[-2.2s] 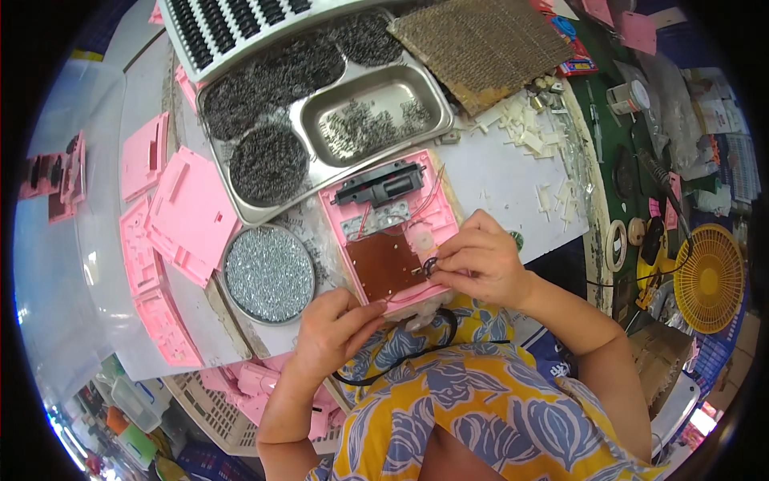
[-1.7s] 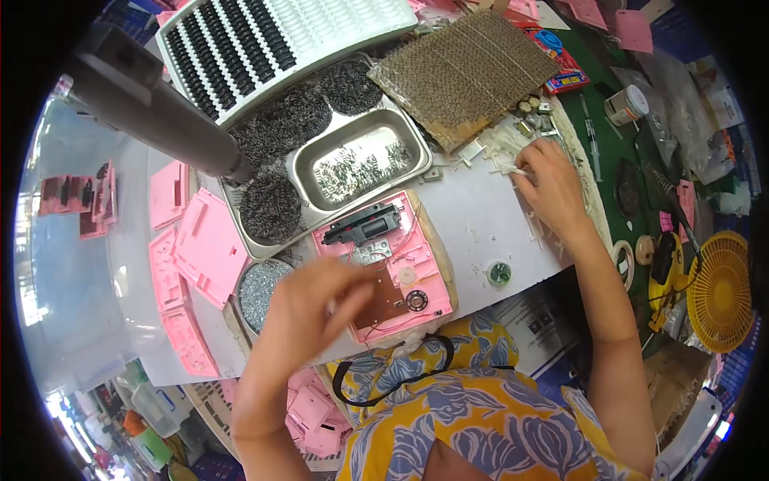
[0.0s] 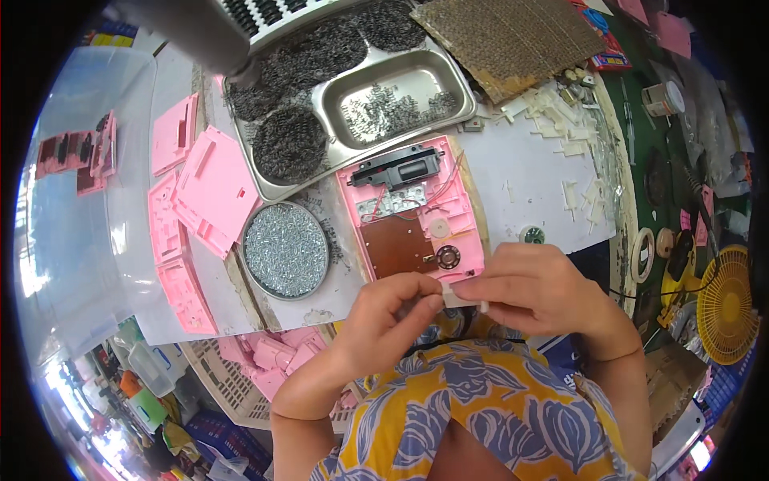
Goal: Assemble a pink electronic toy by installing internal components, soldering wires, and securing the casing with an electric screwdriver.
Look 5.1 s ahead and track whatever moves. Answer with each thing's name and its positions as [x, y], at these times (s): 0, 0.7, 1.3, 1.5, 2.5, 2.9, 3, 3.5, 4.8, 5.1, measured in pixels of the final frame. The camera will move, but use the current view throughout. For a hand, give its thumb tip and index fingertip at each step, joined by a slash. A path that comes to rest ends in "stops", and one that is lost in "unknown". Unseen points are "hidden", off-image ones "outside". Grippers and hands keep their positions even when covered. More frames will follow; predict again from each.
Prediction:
white plastic latch: [463, 297] [482, 227] [451, 223] [446, 228] [454, 228] stops
small metal coil spring: [440, 296] [454, 230] [430, 230] hidden hidden hidden hidden hidden [429, 232] [429, 232]
small silver motor: hidden hidden hidden hidden [568, 79] [588, 94] [561, 133] [526, 211] [545, 241] [524, 243]
left hand: [435, 303]/[441, 298] [415, 270]/[415, 258] [421, 266]/[420, 260] [425, 268]/[423, 262] [444, 244]/[453, 227] [448, 223]/[452, 208] [483, 210]/[477, 187] [529, 227]/[514, 229] [547, 96]/[549, 86] [451, 277]/[459, 265]
right hand: [479, 308]/[457, 287] [497, 238]/[490, 217] [474, 229]/[469, 217] [462, 238]/[454, 223] [570, 86]/[575, 82] [569, 99]/[583, 95] [550, 139]/[560, 129] [528, 228]/[530, 182] [550, 256]/[542, 222] [532, 255]/[523, 228]

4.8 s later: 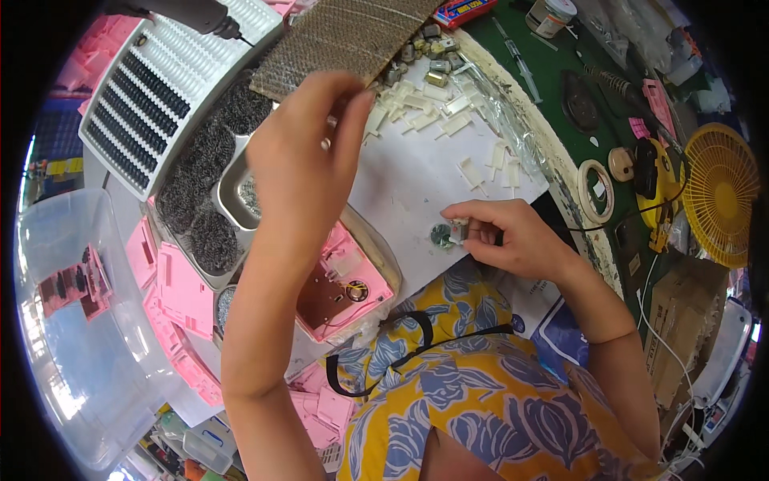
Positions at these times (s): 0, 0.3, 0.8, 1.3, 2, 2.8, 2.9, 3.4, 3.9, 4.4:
small silver motor: [459, 231] [441, 241] [392, 288] [382, 293] [340, 324] [388, 259] [383, 252] [330, 237] [308, 252] [316, 250]
left hand: [363, 107]/[358, 98] [350, 309]/[348, 298] [390, 309]/[379, 288] [392, 315]/[361, 287] [358, 325]/[338, 318] [340, 242]/[331, 243] [332, 255]/[322, 252] [294, 285]/[288, 282] [295, 266]/[284, 260] [311, 283]/[301, 282]
right hand: [471, 243]/[448, 215] [458, 248]/[436, 226] [417, 304]/[382, 259] [407, 309]/[375, 269] [381, 317]/[355, 311] [416, 260]/[401, 241] [410, 253]/[394, 232] [358, 229]/[346, 217] [330, 254]/[327, 246] [340, 249]/[334, 244]

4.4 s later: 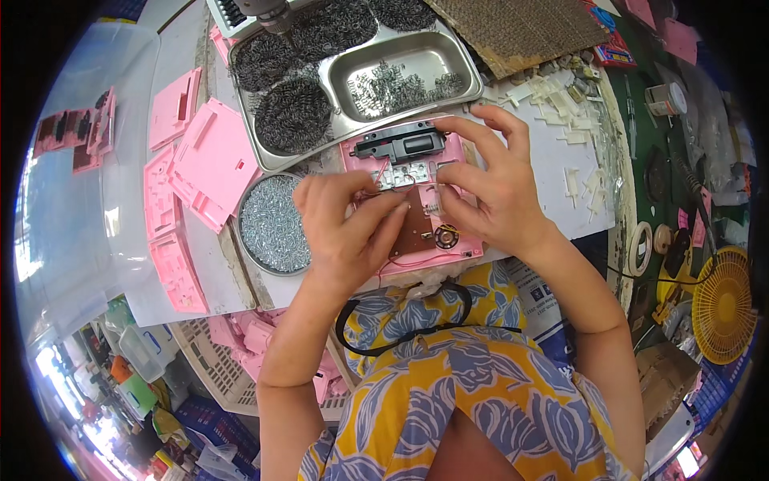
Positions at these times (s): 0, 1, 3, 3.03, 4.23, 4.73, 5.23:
black-handled soldering iron: hidden [702, 203] [552, 224] [551, 223] [537, 213] [541, 215] [545, 211]
left hand: [393, 208]/[387, 201] [411, 195]/[409, 194] [437, 187]/[435, 181] [437, 187]/[435, 181] [440, 182]/[437, 177] [441, 181]/[437, 176] [443, 192]/[434, 169]
right hand: [450, 187]/[450, 179] [674, 211]/[678, 208] [532, 233]/[551, 215] [532, 233]/[550, 215] [514, 223]/[530, 205] [522, 222]/[537, 208] [528, 220]/[544, 201]

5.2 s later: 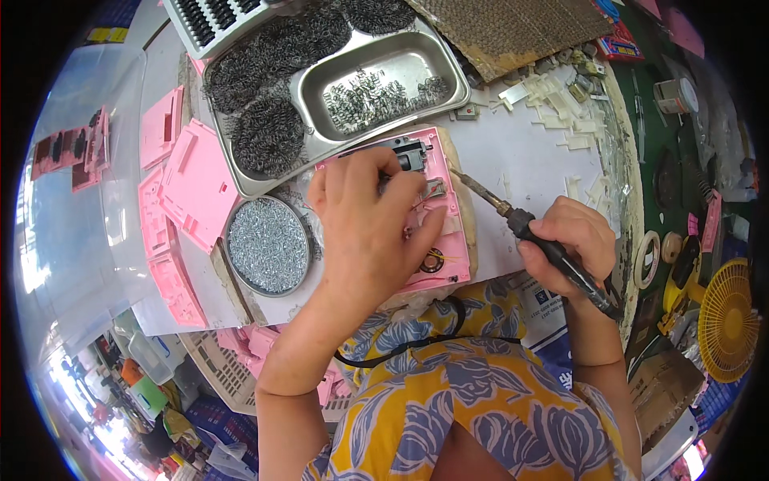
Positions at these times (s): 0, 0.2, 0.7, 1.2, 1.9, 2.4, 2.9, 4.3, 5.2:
black-handled soldering iron: [536, 238] [555, 232] [505, 200] [436, 187] [440, 194] [518, 237] [487, 235] [485, 229] [532, 239]
left hand: [426, 212]/[414, 189] [344, 232]/[332, 207] [388, 207]/[390, 201] [396, 217]/[391, 205] [391, 217]/[391, 211] [386, 194]/[378, 196] [385, 194]/[374, 198] [382, 187]/[374, 192] [381, 186]/[372, 190]
right hand: [520, 241]/[537, 223] [538, 235]/[557, 216] [474, 228]/[482, 172] [411, 209]/[396, 155] [414, 214]/[411, 166] [495, 247]/[506, 218] [470, 243]/[472, 221] [471, 229]/[464, 221] [519, 247]/[525, 222]

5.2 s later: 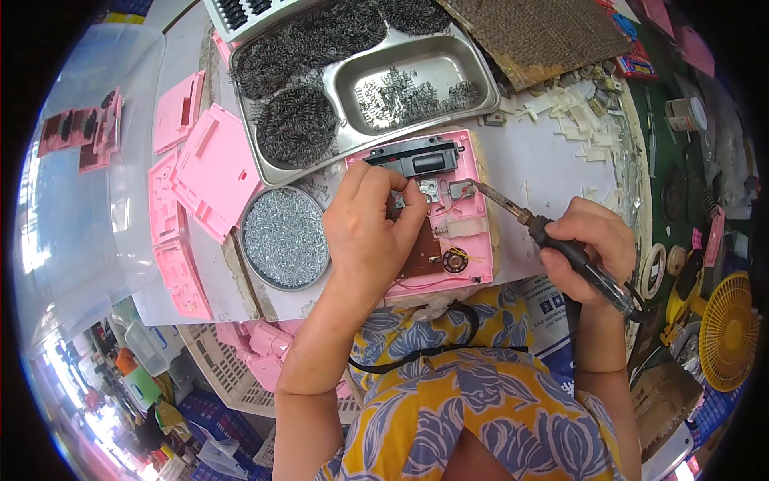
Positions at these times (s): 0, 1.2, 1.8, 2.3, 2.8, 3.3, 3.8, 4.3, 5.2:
black-handled soldering iron: [555, 243] [563, 234] [485, 221] [567, 243] [545, 291] [541, 285] [573, 283] [549, 292] [685, 276]
left hand: [408, 186]/[400, 188] [452, 252]/[457, 241] [455, 250]/[446, 241] [450, 251]/[450, 243] [447, 253]/[452, 243] [450, 255]/[452, 245] [446, 255]/[456, 244] [438, 269]/[457, 251] [432, 277]/[447, 260]
right hand: [542, 251]/[551, 226] [542, 260]/[560, 223] [470, 241]/[468, 197] [541, 255]/[557, 224] [534, 298]/[534, 280] [530, 292]/[531, 272] [557, 292]/[565, 267] [535, 300]/[540, 280] [686, 276]/[691, 261]

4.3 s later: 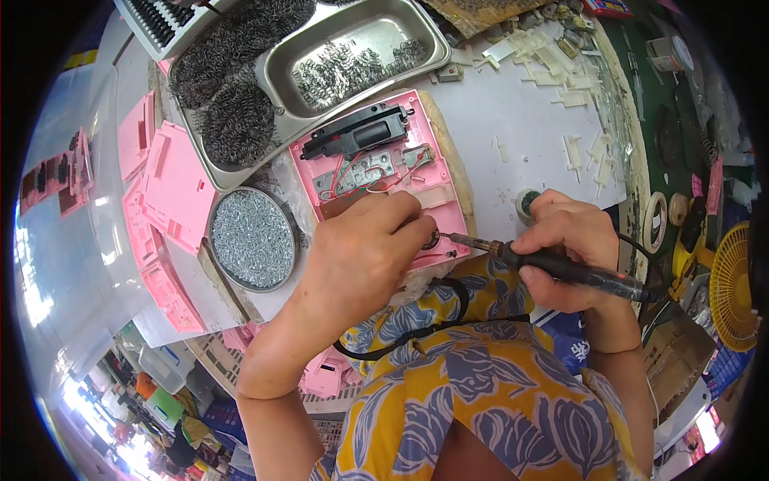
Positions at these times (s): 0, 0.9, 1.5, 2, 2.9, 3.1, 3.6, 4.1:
black-handled soldering iron: [536, 260] [692, 229] hidden hidden hidden hidden hidden hidden
left hand: [410, 247]/[427, 225] [405, 256]/[418, 236] [403, 247]/[420, 222] [371, 218]/[373, 199] [391, 186]/[403, 153] [393, 183]/[410, 151] [394, 187]/[420, 158] [393, 186]/[411, 157]
right hand: [522, 270]/[523, 248] [693, 229]/[697, 212] [717, 181]/[711, 170] [440, 256]/[439, 220] [433, 150]/[452, 150] [440, 149]/[454, 144] [440, 151]/[453, 152] [428, 156]/[451, 150]

